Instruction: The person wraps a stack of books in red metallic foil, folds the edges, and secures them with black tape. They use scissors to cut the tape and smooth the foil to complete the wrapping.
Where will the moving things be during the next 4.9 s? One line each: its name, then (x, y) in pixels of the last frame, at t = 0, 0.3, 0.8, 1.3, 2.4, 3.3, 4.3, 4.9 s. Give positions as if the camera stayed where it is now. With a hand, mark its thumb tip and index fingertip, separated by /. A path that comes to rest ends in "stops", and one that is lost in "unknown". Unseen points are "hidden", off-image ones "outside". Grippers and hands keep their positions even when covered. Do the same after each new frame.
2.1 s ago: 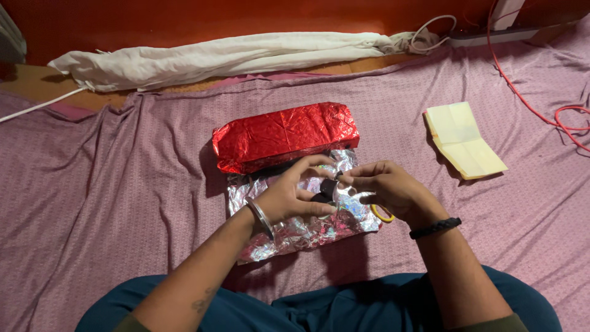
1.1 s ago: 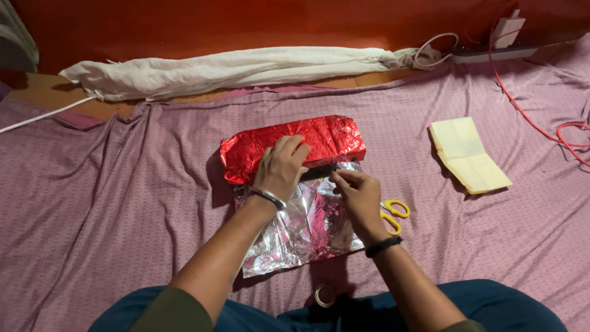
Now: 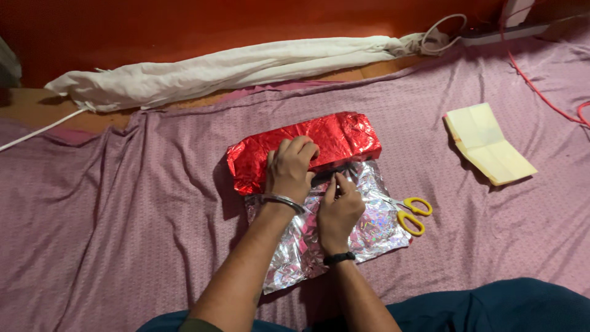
left hand: (313, 176)/(314, 153) (313, 175)/(316, 153) (313, 173)/(315, 152) (312, 171)/(315, 152) (324, 172)/(317, 153) (269, 181)/(270, 156) (294, 234)/(286, 211) (355, 305)/(350, 285)
right hand: (334, 180)/(337, 175) (330, 178)/(334, 173) (325, 175)/(328, 171) (318, 181)/(326, 169) (327, 195)/(334, 173) (311, 211)/(325, 187) (352, 235)/(344, 198) (354, 242)/(347, 232)

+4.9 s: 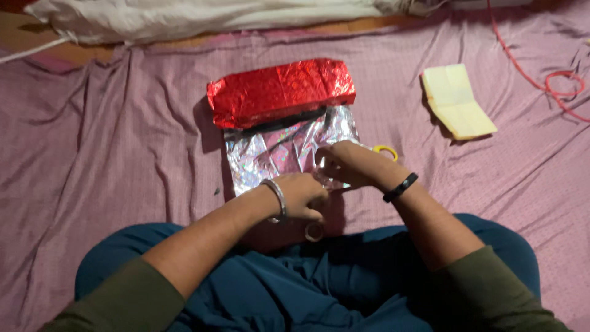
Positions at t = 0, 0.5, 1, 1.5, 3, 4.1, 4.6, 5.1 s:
black tape roll: (314, 231) (327, 219) (324, 187) (314, 166) (312, 157) (314, 162) (328, 164) (327, 166)
yellow-handled scissors: (383, 153) (383, 153) (383, 153) (383, 153) (383, 153) (383, 153) (368, 159) (370, 162)
left hand: (321, 222)/(318, 208) (325, 230)/(337, 223) (318, 180)/(318, 176) (309, 161)/(309, 158) (319, 168)/(312, 135) (322, 163)/(324, 141) (332, 168)/(336, 144) (334, 170)/(335, 144)
right hand: (325, 173)/(321, 165) (325, 180)/(325, 173) (345, 173)/(321, 164) (312, 183)/(310, 174) (317, 153)/(319, 152) (334, 138)/(329, 142) (369, 149)/(369, 145) (379, 167)/(388, 164)

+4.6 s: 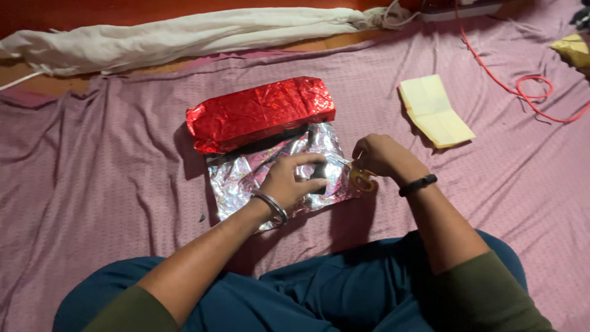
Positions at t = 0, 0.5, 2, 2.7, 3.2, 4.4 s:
yellow-handled scissors: (358, 173) (360, 175) (353, 175) (346, 177) (344, 176) (343, 172)
left hand: (323, 185)/(325, 161) (324, 188)/(323, 162) (316, 183)/(316, 152) (319, 188)/(322, 156) stops
right hand: (358, 163)/(358, 158) (370, 179)/(379, 176) (373, 187)/(363, 187) (358, 185)/(364, 193) (361, 186)/(358, 190) (356, 179)/(357, 186)

